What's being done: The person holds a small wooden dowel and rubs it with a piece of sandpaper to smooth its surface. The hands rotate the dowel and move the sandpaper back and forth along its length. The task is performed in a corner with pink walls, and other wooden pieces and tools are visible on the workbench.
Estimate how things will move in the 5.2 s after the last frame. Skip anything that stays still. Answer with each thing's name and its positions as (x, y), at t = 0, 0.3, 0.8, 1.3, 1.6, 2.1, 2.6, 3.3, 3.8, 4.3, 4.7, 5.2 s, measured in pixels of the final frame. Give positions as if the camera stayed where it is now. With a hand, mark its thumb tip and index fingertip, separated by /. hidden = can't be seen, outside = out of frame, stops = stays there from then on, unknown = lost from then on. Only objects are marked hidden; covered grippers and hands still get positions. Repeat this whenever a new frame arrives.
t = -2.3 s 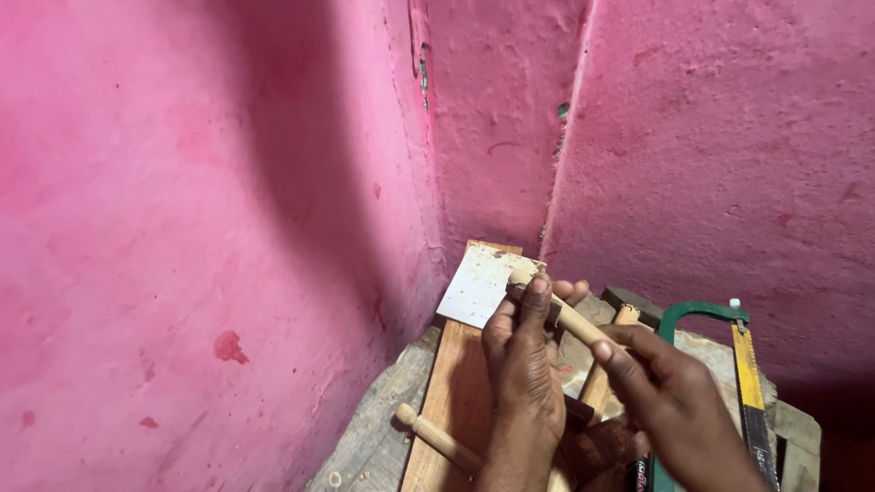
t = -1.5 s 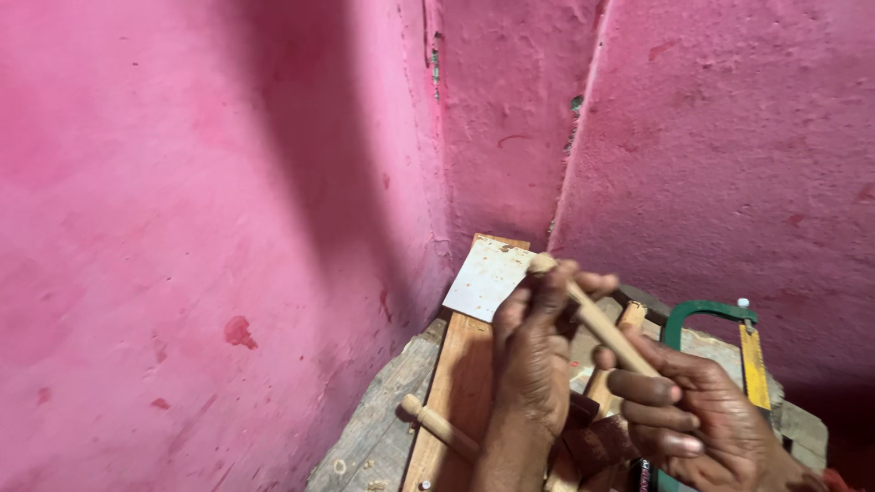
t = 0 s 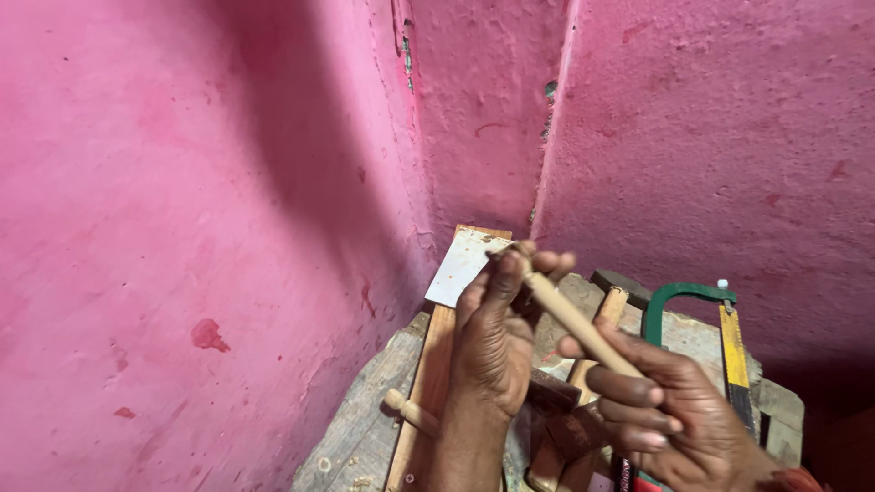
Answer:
small wooden dowel with knob end: (577, 324) (560, 322) (559, 327) (558, 332) (578, 323) (570, 323) (573, 319) (568, 320) (568, 322) (564, 314) (587, 322) (590, 320)
folded brown sandpaper: (520, 280) (511, 293) (511, 293) (509, 294) (512, 274) (517, 272) (526, 274) (529, 299) (530, 303) (527, 301) (550, 293) (550, 292)
left hand: (512, 262)/(528, 256) (513, 267)/(524, 278) (511, 266)/(521, 274) (518, 270)/(535, 284) (495, 259)/(521, 258) (512, 264)/(531, 259) (521, 264)/(541, 256) (549, 277)/(557, 285) (549, 284)/(555, 294) (543, 280)/(553, 293) (548, 279)/(561, 275) (546, 274)/(564, 269)
right hand: (615, 328)/(575, 349) (582, 339)/(568, 358) (584, 345)/(581, 364) (575, 344)/(565, 364) (614, 328)/(575, 350) (602, 328)/(565, 364) (607, 318)/(573, 361) (587, 333)/(579, 364) (583, 331)/(584, 352) (580, 335)/(578, 345) (599, 321)/(573, 354) (611, 317)/(580, 347)

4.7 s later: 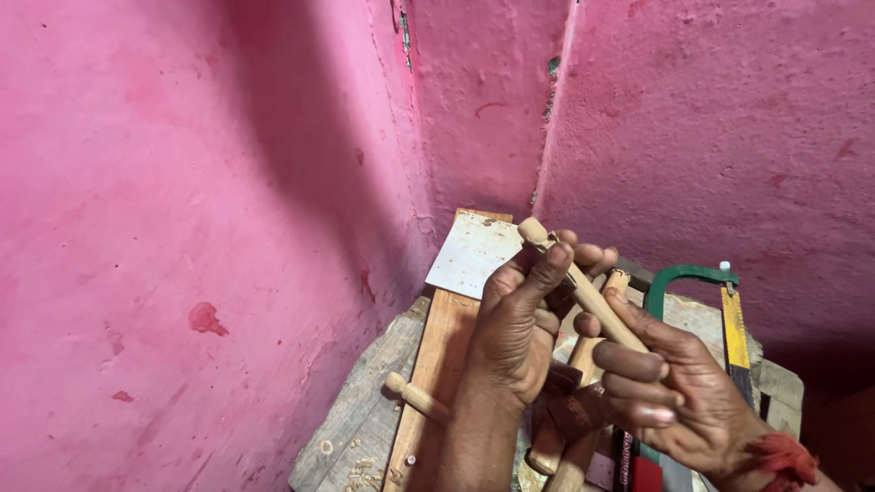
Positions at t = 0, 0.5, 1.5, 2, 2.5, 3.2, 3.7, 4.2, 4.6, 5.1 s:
small wooden dowel with knob end: (592, 301) (595, 298) (581, 295) (593, 293) (578, 293) (583, 291) (568, 303) (587, 294) (558, 301) (560, 291)
folded brown sandpaper: (555, 269) (555, 268) (540, 268) (551, 270) (544, 278) (550, 273) (537, 276) (553, 273) (528, 282) (531, 271)
left hand: (553, 254)/(567, 251) (552, 249)/(571, 244) (540, 257)/(557, 245) (544, 249)/(568, 237) (548, 247)/(565, 257) (547, 240)/(564, 241) (534, 246)/(547, 247) (549, 249)/(563, 246) (526, 251)/(544, 262) (536, 249)/(546, 258)
right hand: (605, 299)/(578, 333) (617, 294)/(585, 326) (622, 302)/(608, 331) (611, 305)/(585, 336) (616, 297)/(592, 331) (615, 284)/(582, 321) (593, 290)/(550, 331) (602, 292)/(574, 324) (587, 300)/(558, 328) (573, 308)/(564, 332)

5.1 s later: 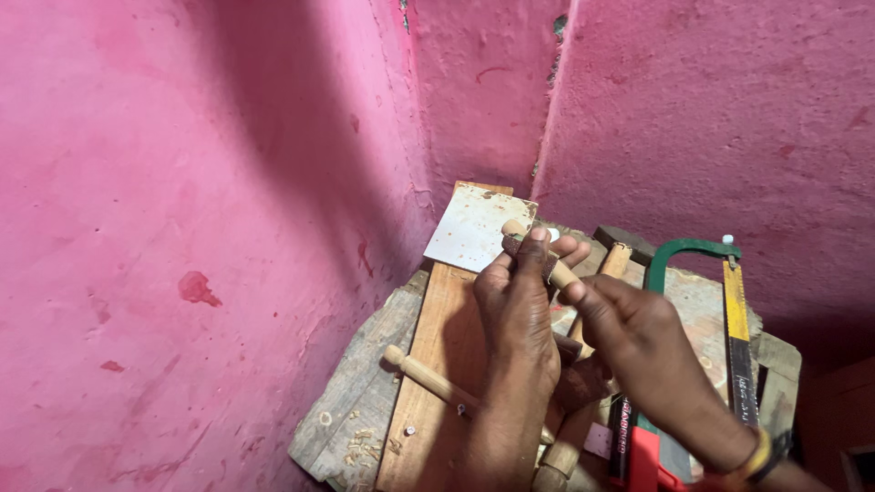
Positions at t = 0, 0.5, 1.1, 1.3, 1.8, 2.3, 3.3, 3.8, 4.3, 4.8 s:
small wooden dowel with knob end: (562, 276) (563, 287) (574, 277) (588, 274) (588, 276) (573, 278) (569, 272) (558, 278) (571, 267) (566, 277)
folded brown sandpaper: (533, 256) (531, 264) (547, 257) (558, 253) (555, 250) (538, 253) (531, 247) (520, 254) (527, 245) (529, 260)
left hand: (540, 233)/(548, 243) (546, 239)/(556, 250) (553, 231)/(559, 238) (554, 226)/(571, 223) (550, 226)/(567, 219) (542, 222)/(552, 228) (544, 223)/(555, 232) (536, 228)/(544, 233) (545, 222)/(551, 226) (543, 239)/(551, 241)
right hand: (576, 293)/(565, 318) (566, 294)/(568, 320) (590, 290)/(579, 322) (608, 272)/(581, 311) (605, 279)/(576, 311) (607, 281)/(581, 310) (591, 288)/(593, 311) (568, 291)/(574, 312) (589, 283)/(576, 302) (590, 278)/(585, 307)

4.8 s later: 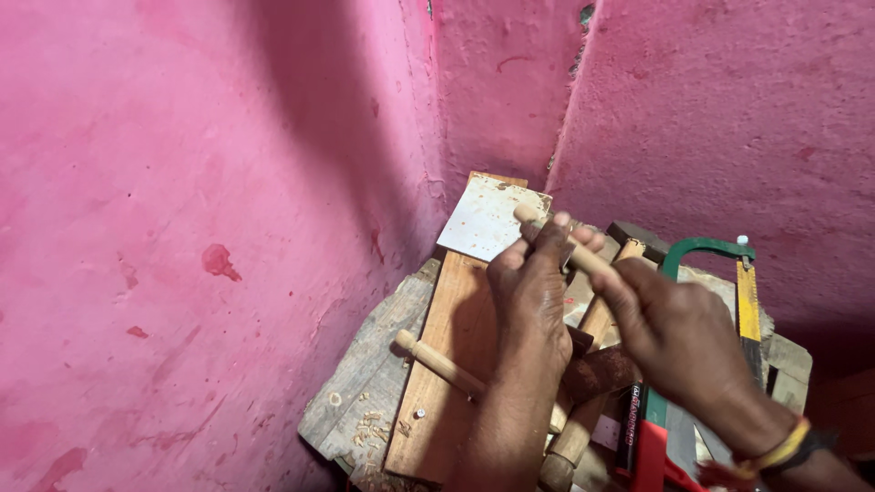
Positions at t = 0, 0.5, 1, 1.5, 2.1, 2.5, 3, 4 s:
small wooden dowel with knob end: (584, 260) (630, 239) (609, 240) (594, 249) (628, 215) (580, 242) (589, 243) (573, 254)
folded brown sandpaper: (547, 241) (577, 232) (584, 231) (560, 235) (545, 247) (557, 239) (587, 243) (569, 250)
left hand: (563, 219)/(569, 222) (574, 200)/(600, 189) (589, 212)/(603, 204) (593, 219)/(588, 210) (505, 206)/(554, 210) (522, 209)/(566, 198) (605, 225)/(601, 216) (576, 231)/(584, 241)
right hand: (609, 260)/(601, 291) (680, 258)/(645, 284) (642, 255)/(608, 276) (627, 263)/(602, 286) (652, 243)/(622, 266) (599, 273)/(595, 253) (612, 276)/(609, 254) (593, 288)/(588, 277)

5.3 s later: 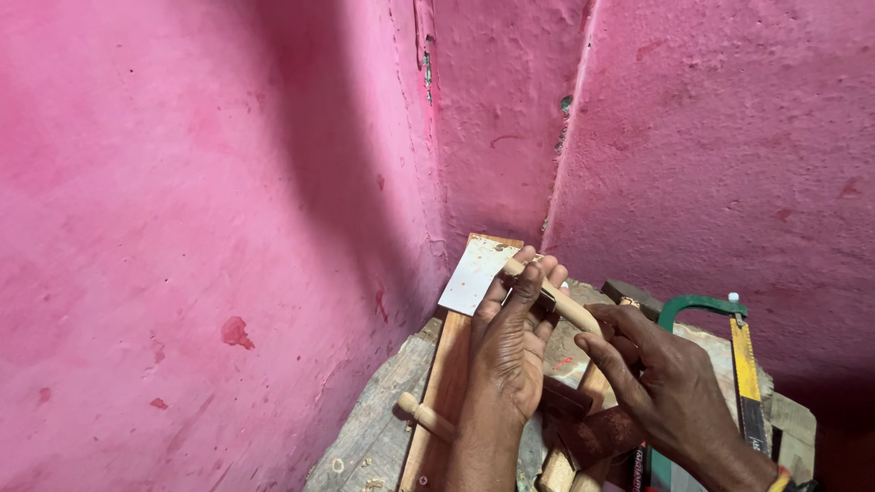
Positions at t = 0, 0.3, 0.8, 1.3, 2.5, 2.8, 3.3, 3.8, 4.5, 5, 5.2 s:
small wooden dowel with knob end: (569, 307) (594, 316) (578, 318) (577, 328) (583, 331) (569, 335) (569, 338) (569, 338) (579, 324) (577, 325) (573, 334)
folded brown sandpaper: (539, 298) (562, 304) (547, 300) (550, 307) (541, 303) (533, 309) (530, 308) (527, 309) (545, 300) (544, 305) (538, 311)
left hand: (534, 267)/(531, 252) (585, 278)/(565, 276) (543, 271)/(556, 273) (553, 280)/(556, 286) (545, 279)/(550, 281) (534, 282)/(536, 288) (532, 280)/(536, 288) (531, 280)/(531, 289) (549, 273)/(551, 271) (552, 275)/(550, 277) (549, 289)/(548, 295)
right hand: (584, 345)/(588, 309) (589, 333)/(589, 288) (579, 347)/(588, 311) (582, 349)/(587, 322) (588, 344)/(585, 352) (576, 353)/(582, 344) (577, 356)/(584, 346) (580, 360)/(583, 351) (608, 330)/(587, 338) (603, 331)/(597, 343) (582, 351)/(591, 342)

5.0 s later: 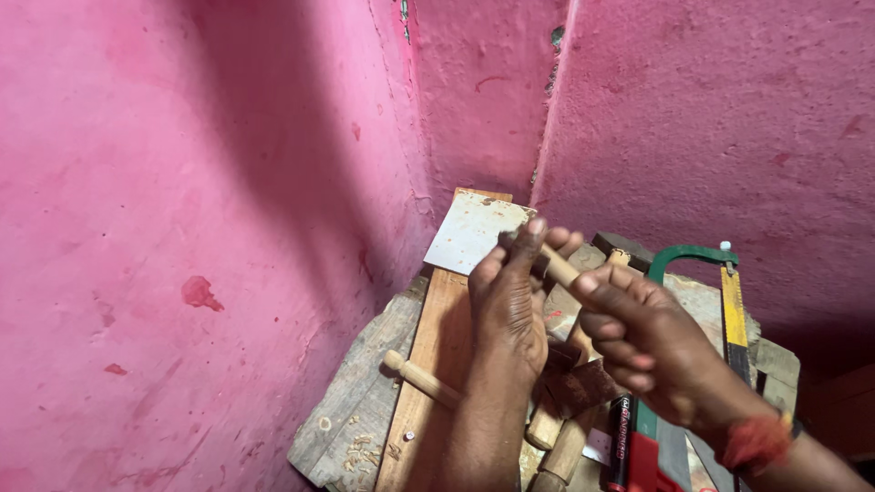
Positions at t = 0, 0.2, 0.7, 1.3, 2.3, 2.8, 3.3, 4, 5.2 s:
left hand: (539, 222)/(538, 226) (536, 240)/(536, 247) (539, 235)/(540, 244) (544, 227)/(551, 233) (547, 222)/(555, 233) (546, 221)/(556, 231) (544, 220)/(559, 230) (527, 227)/(531, 235) (520, 223)/(524, 228)
right hand: (593, 282)/(587, 294) (571, 304)/(580, 294) (569, 304)/(578, 294) (601, 265)/(572, 267) (591, 265)/(573, 291) (596, 257)/(569, 284) (577, 271)/(557, 308) (563, 292)/(567, 286) (579, 266)/(552, 308)

